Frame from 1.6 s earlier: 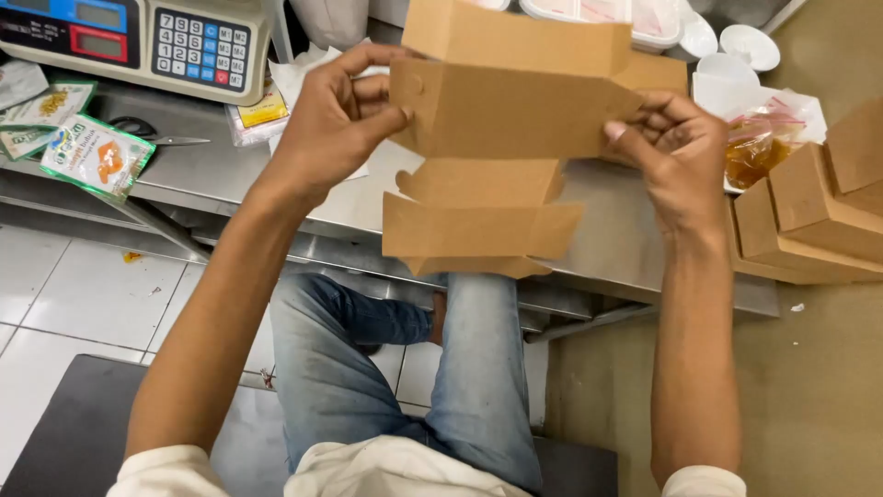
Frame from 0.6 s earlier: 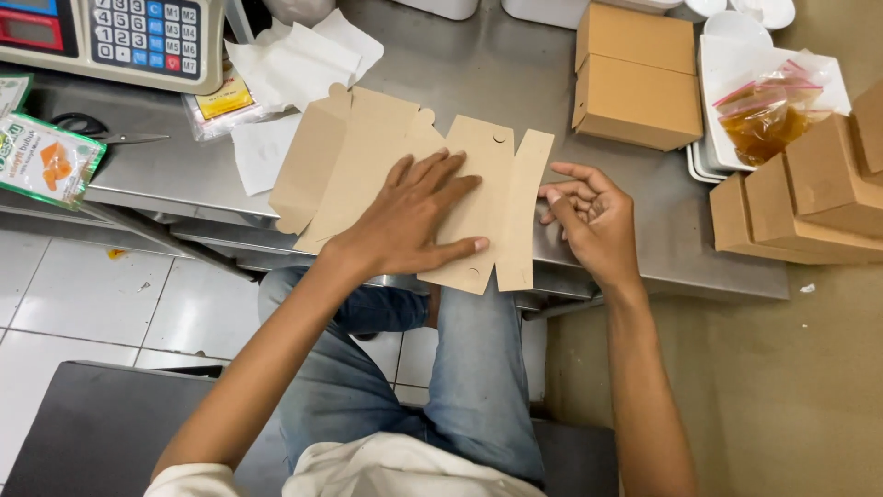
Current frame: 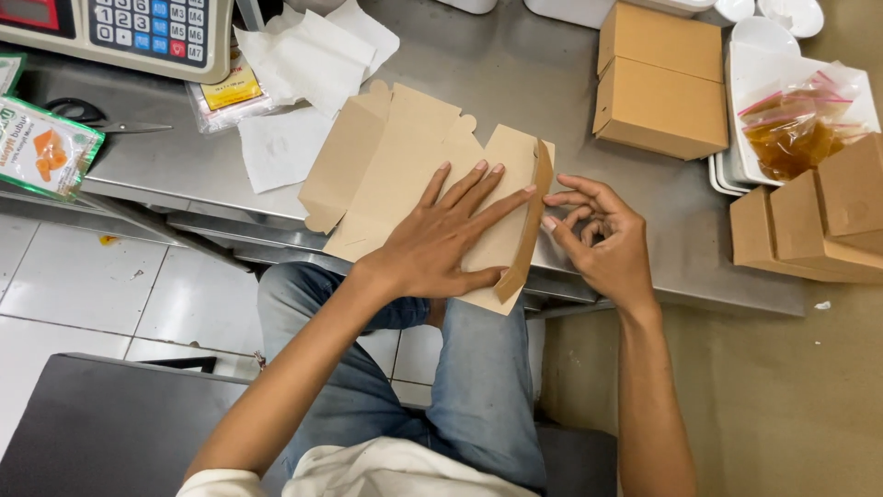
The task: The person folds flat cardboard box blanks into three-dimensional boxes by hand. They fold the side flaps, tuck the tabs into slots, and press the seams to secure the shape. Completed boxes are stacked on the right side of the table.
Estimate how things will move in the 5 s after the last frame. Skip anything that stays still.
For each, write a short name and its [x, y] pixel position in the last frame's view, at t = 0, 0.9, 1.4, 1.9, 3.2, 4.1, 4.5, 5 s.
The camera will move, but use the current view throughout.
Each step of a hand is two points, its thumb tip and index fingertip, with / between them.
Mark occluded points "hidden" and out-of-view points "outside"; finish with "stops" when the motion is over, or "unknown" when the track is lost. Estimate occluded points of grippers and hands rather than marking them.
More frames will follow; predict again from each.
left hand: [506, 275]/[530, 188] [510, 263]/[516, 202] [508, 257]/[515, 195] [505, 251]/[512, 193] [505, 267]/[517, 204] stops
right hand: [545, 220]/[559, 178] [517, 262]/[526, 194] [523, 226]/[534, 178] [535, 190]/[557, 156] [522, 222]/[546, 176] [537, 187]/[558, 166] [545, 169]/[555, 158] [521, 228]/[546, 168]

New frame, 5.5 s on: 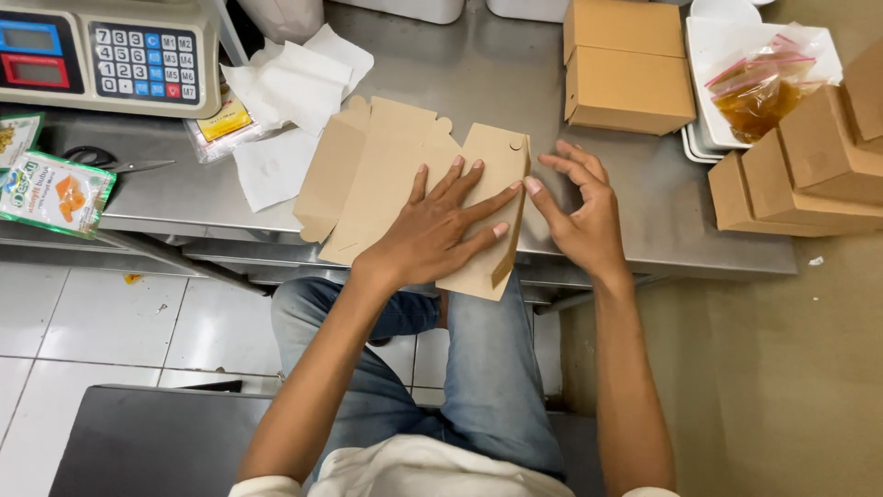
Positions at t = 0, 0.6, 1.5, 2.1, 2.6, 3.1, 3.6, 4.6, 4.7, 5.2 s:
flat brown cardboard box blank: [417, 193] [427, 197] [467, 233] [465, 210] [451, 198] stops
left hand: [509, 230]/[518, 192] [528, 253]/[525, 207] [514, 288]/[525, 270] [481, 201]/[487, 154] [486, 173]/[481, 144] [484, 189]/[480, 142] [483, 191]/[473, 142] stops
right hand: [525, 186]/[538, 161] [558, 199]/[551, 160] [559, 174]/[543, 166] [523, 183]/[506, 172] [505, 184]/[488, 175] [506, 189]/[485, 138] [501, 188]/[499, 154] [507, 196]/[502, 162] [507, 195]/[501, 164] [504, 185]/[502, 161]

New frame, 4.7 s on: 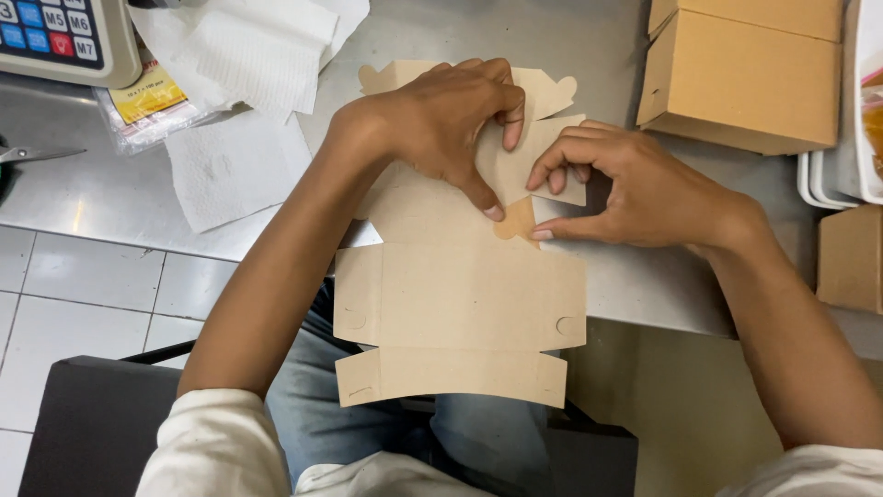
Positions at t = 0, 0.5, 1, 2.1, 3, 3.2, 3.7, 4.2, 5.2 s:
flat brown cardboard box blank: [459, 232] [460, 228] [461, 230] [455, 241] [476, 240] [508, 239] [522, 233] [520, 228] [525, 235]
left hand: [494, 224]/[500, 150] [496, 223]/[502, 149] [501, 214]/[510, 147] [393, 262]/[353, 208] [445, 291]/[431, 237] [446, 281]/[464, 241] [444, 239]/[457, 140] [453, 245]/[451, 130] [455, 233]/[456, 128]
right hand: [537, 239]/[534, 193] [533, 221]/[535, 185] [522, 197]/[532, 175] [518, 195]/[510, 175] [544, 195]/[473, 194] [563, 203]/[468, 208] [572, 201]/[469, 217] stops

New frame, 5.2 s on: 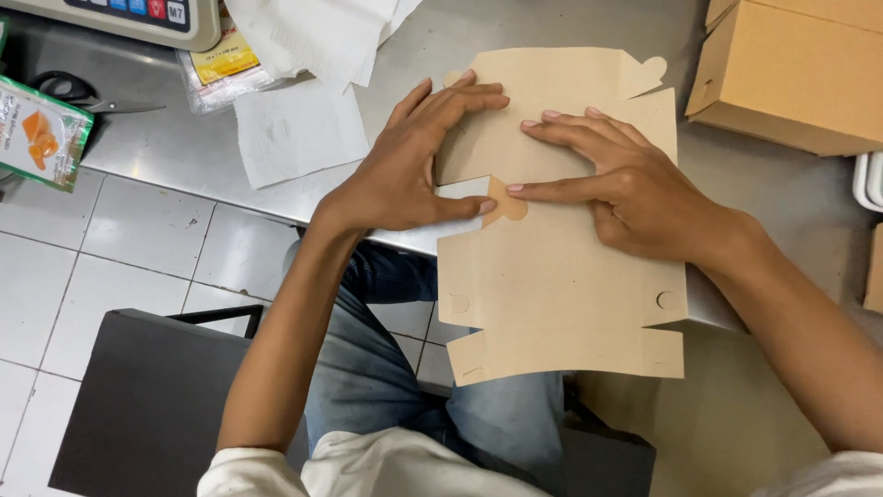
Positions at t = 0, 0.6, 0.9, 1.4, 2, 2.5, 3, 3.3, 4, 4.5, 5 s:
flat brown cardboard box blank: [563, 214] [561, 213] [561, 209] [560, 214] [564, 219] [561, 210] [559, 203] [561, 209] [568, 220] [529, 227] [516, 115]
left hand: [495, 207]/[505, 103] [493, 217]/[506, 107] [496, 199]/[503, 101] [496, 172]/[479, 68] [493, 222]/[501, 84] [497, 219]/[495, 77] [496, 187]/[488, 78] [496, 178]/[480, 68] [481, 211]/[514, 188] [426, 127]/[407, 144] [433, 135]/[406, 120]
right hand: [615, 192]/[514, 192] [609, 186]/[513, 190] [611, 189]/[513, 190] [613, 190]/[513, 193] [609, 188]/[513, 191] [612, 186]/[512, 188] [608, 184]/[515, 188] [610, 186]/[515, 188] [653, 200]/[606, 189] [674, 180]/[677, 165] [606, 126]/[633, 128]

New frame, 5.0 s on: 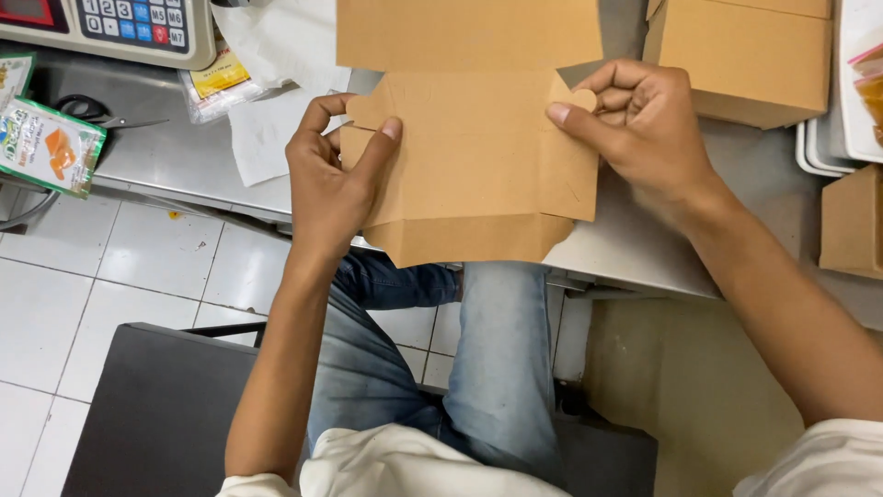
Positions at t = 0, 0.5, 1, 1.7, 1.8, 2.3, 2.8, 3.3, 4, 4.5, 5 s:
flat brown cardboard box blank: [469, 104] [468, 132] [464, 144] [462, 145] [462, 144] [462, 143] [462, 146] [450, 140] [450, 142] [457, 146] [460, 145]
left hand: [394, 122]/[372, 113] [426, 145]/[410, 108] [502, 191]/[493, 142] [508, 191]/[501, 149] [507, 191]/[501, 149] [506, 194]/[503, 152] [478, 192]/[472, 149] [407, 165]/[357, 133] [402, 146]/[373, 115] [398, 171]/[395, 125] [400, 154]/[397, 100]
right hand: [553, 109]/[577, 110] [559, 103]/[535, 122] [522, 140]/[517, 132] [532, 116]/[528, 102] [530, 125]/[526, 104] [518, 161]/[518, 101] [528, 117]/[521, 102] [524, 115]/[499, 120] [489, 94]/[430, 100] [476, 94]/[434, 141] [475, 97]/[436, 140]

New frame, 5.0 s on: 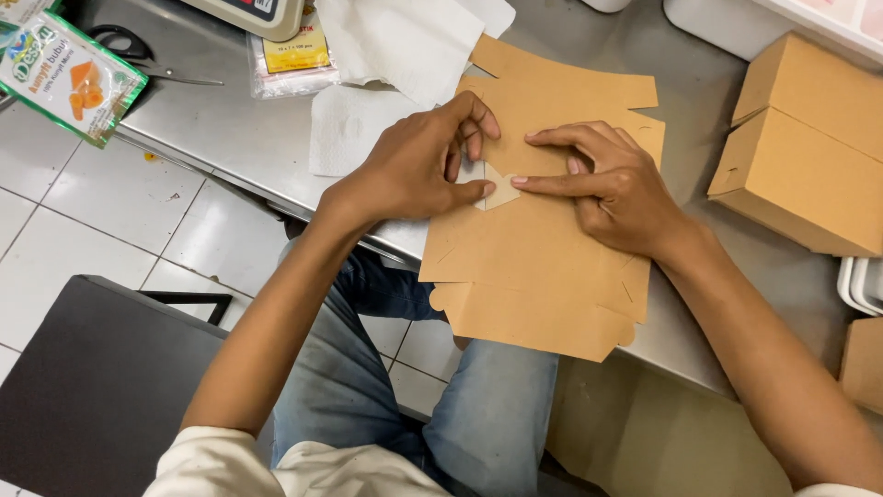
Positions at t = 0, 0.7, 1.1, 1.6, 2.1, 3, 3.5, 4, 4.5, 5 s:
flat brown cardboard box blank: [545, 202] [549, 195] [548, 197] [549, 198] [549, 197] [570, 212] [555, 197] [541, 199] [535, 197] [526, 192]
white paper napkin: [355, 128] [355, 128] [355, 128] [355, 128] [355, 128] [355, 128] [427, 165] [404, 163] stops
left hand: [481, 195]/[492, 139] [489, 191]/[491, 132] [491, 201]/[492, 136] [488, 162]/[488, 130] [490, 197]/[497, 145] [553, 242]/[561, 197] [420, 102]/[443, 103] [584, 304]/[584, 264] [561, 281]/[554, 260] [431, 214]/[421, 173]
right hand: [571, 158]/[519, 189] [578, 157]/[516, 180] [580, 158]/[517, 181] [582, 157]/[517, 181] [582, 158]/[518, 181] [652, 251]/[651, 239] [632, 297]/[646, 249] [624, 251]/[628, 221] [562, 259]/[560, 179] [557, 286]/[553, 174]

